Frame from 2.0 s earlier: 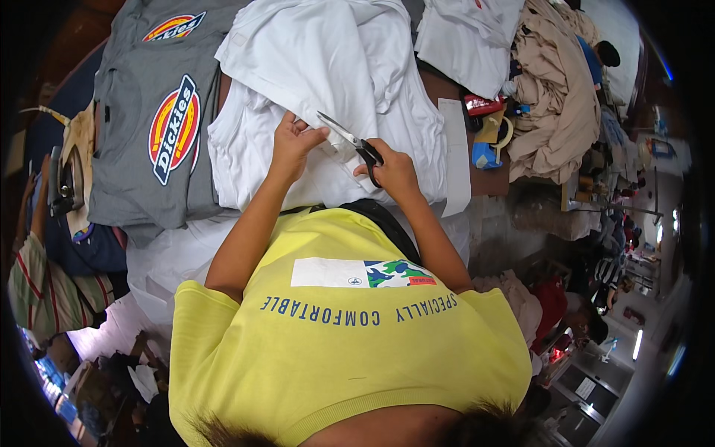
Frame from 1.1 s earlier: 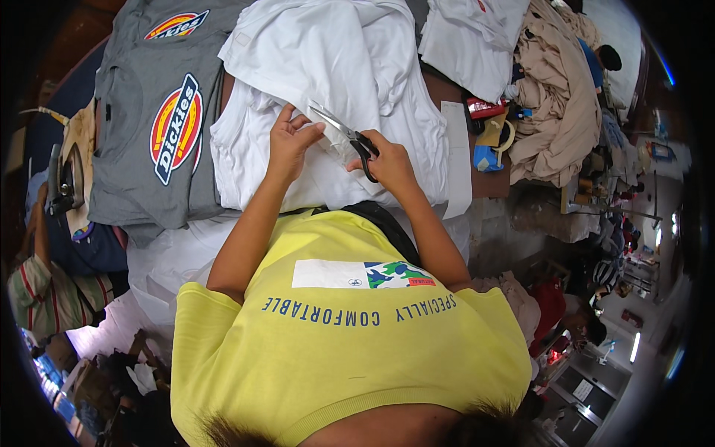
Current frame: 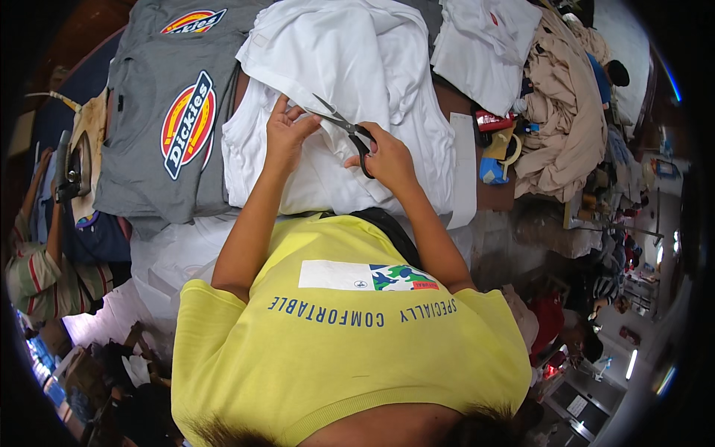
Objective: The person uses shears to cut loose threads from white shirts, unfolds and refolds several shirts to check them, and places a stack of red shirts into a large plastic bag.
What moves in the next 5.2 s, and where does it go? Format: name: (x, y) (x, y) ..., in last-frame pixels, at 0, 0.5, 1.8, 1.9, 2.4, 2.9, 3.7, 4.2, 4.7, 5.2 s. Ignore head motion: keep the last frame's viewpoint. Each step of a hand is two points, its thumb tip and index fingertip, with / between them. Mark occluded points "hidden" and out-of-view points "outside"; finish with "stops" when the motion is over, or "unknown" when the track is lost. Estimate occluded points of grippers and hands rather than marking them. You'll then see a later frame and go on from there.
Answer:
black-handled shears: (350, 127) (350, 124) (376, 155) (375, 151) (368, 142) (364, 138) (355, 125) (358, 129) (349, 118) (338, 108)
left hand: (318, 118)/(300, 88) (317, 115)/(298, 84) (337, 140)/(325, 109) (336, 139)/(325, 106) (339, 136)/(324, 104) (331, 126)/(303, 87) (325, 120)/(291, 78) (317, 109)/(279, 76) (316, 109)/(277, 78) (308, 102)/(268, 75)
right hand: (346, 161)/(364, 132) (344, 159)/(363, 128) (370, 185)/(390, 152) (367, 185)/(386, 147) (364, 178)/(380, 143) (358, 176)/(376, 138) (351, 165)/(369, 125) (357, 158)/(370, 131) (345, 154)/(361, 119) (337, 149)/(355, 112)

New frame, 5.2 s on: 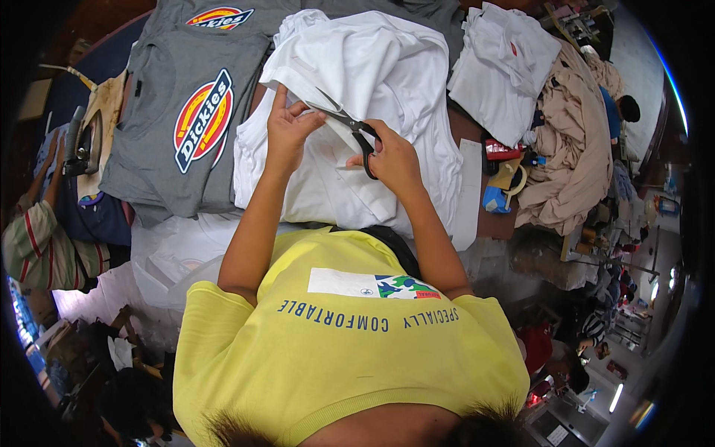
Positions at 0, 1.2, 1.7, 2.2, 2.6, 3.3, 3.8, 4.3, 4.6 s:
black-handled shears: (353, 124) (353, 128) (347, 119) (336, 107) (343, 113) (334, 105) (325, 96) (328, 96) (319, 89)
left hand: (324, 116)/(287, 83) (308, 107)/(280, 76) (312, 106)/(281, 73) (314, 105)/(285, 72) (309, 99)/(287, 70) (301, 92)/(283, 60) (294, 86)/(280, 62) stops
right hand: (348, 165)/(369, 130) (351, 160)/(367, 128) (341, 151)/(360, 122) (334, 149)/(354, 110) (339, 144)/(355, 114) (330, 137)/(348, 108) (319, 136)/(342, 95) (320, 134)/(343, 100) (310, 128)/(338, 94)

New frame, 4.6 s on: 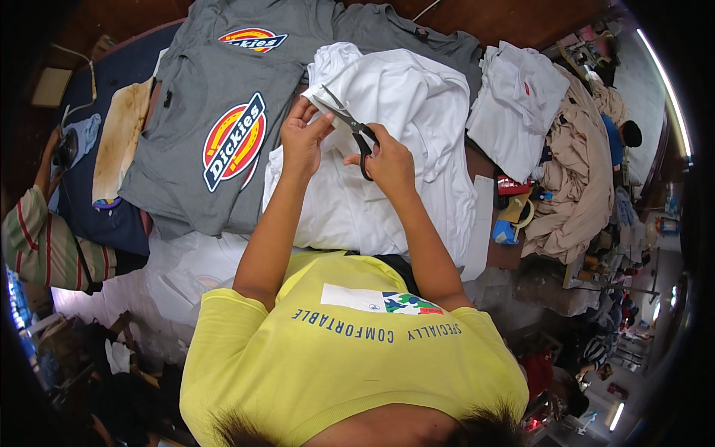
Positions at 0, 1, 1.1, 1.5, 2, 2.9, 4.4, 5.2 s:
black-handled shears: (354, 125) (355, 121) (356, 123) (360, 123) (403, 146) (490, 236) (482, 245) (482, 245)
white sleeveless shirt: (383, 105) (390, 103) (382, 102) (390, 107) (391, 125) (462, 235) (371, 158) (376, 154)
left hand: (331, 114)/(321, 93) (330, 110)/(325, 92) (332, 111)/(325, 93) (340, 118)/(333, 98) (378, 138)/(375, 113) (480, 193)/(487, 105) (412, 156)/(411, 152) (429, 167)/(427, 145)
right hand: (344, 161)/(370, 131) (343, 157)/(369, 130) (345, 154)/(370, 133) (340, 159)/(371, 132) (374, 181)/(406, 152) (478, 244)/(491, 235) (506, 235)/(505, 234) (495, 250)/(495, 249)

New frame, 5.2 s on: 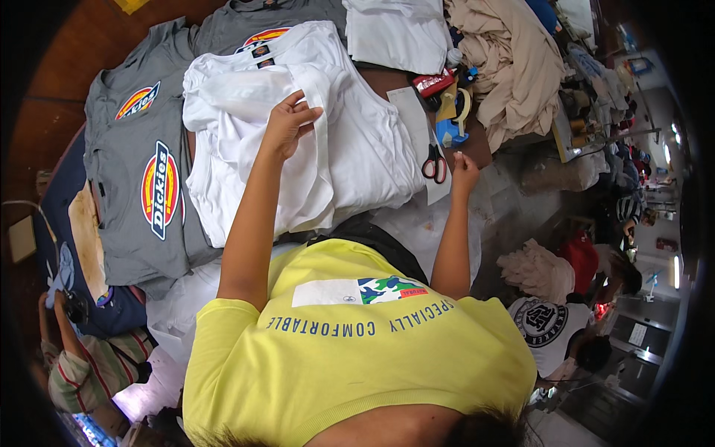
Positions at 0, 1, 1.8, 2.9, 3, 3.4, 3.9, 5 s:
white sleeveless shirt: (266, 129) (266, 133) (302, 174) (306, 171) (307, 171) (307, 196) (309, 210) (296, 178)
left hand: (319, 110)/(312, 93) (300, 132)/(299, 108) (390, 252)/(416, 237) (249, 192)/(233, 190) (254, 213)/(243, 216) (229, 196)/(214, 198) (199, 199)/(204, 191) (253, 160)/(229, 139)
right hand: (457, 155)/(458, 155) (313, 111)/(319, 101) (385, 122)/(384, 114) (375, 155)/(390, 144) (385, 166)/(397, 156) (376, 153)/(388, 152) (416, 157)/(408, 131) (333, 146)/(334, 120)

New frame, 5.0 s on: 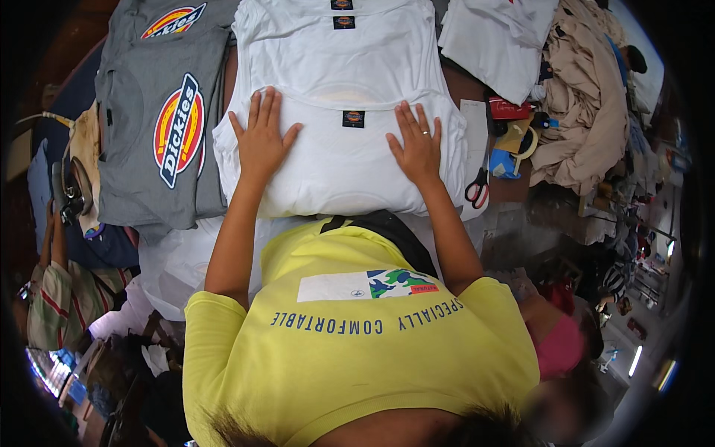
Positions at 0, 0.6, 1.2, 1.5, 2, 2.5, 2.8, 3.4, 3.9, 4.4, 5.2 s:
white sleeveless shirt: (341, 159) (348, 158) (358, 164) (363, 173) (365, 178) (360, 179) (360, 179) (389, 160) (387, 156) (363, 177) (359, 197)
left hand: (298, 124)/(276, 93) (285, 94)/(282, 80) (271, 122)/(288, 115) (277, 171)/(298, 162) (281, 183)/(297, 176) (282, 189)/(291, 185) (281, 188)/(291, 181) (411, 99)/(419, 85) (439, 83)/(433, 76) (315, 98)/(329, 99) (283, 148)/(294, 145)
right hand: (390, 136)/(400, 109) (413, 104)/(415, 86) (429, 112)/(424, 109) (436, 146)/(430, 144) (437, 150)/(433, 149) (438, 149)/(437, 147) (436, 148)/(435, 145) (450, 196)/(451, 189) (410, 219)/(417, 215) (423, 226)/(426, 223) (429, 246)/(431, 250)

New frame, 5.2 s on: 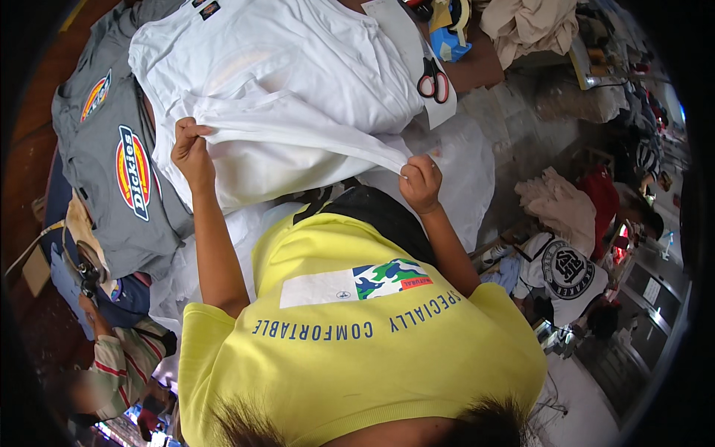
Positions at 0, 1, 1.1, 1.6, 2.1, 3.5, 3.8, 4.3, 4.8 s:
white sleeveless shirt: (290, 145) (280, 120) (282, 105) (300, 111) (303, 108) stops
left hand: (206, 139)/(209, 131) (166, 50)/(168, 40) (182, 32)/(186, 23) (291, 73)/(294, 78) (318, 68)/(312, 81) (323, 67)/(330, 44) stops
right hand: (404, 166)/(405, 169) (392, 83)/(403, 75) (390, 74)/(395, 64) (459, 51)/(469, 49) (467, 32)/(460, 40) (351, 65)/(362, 46) (354, 52)/(359, 41) (341, 63)/(348, 31) (335, 58)/(347, 40)

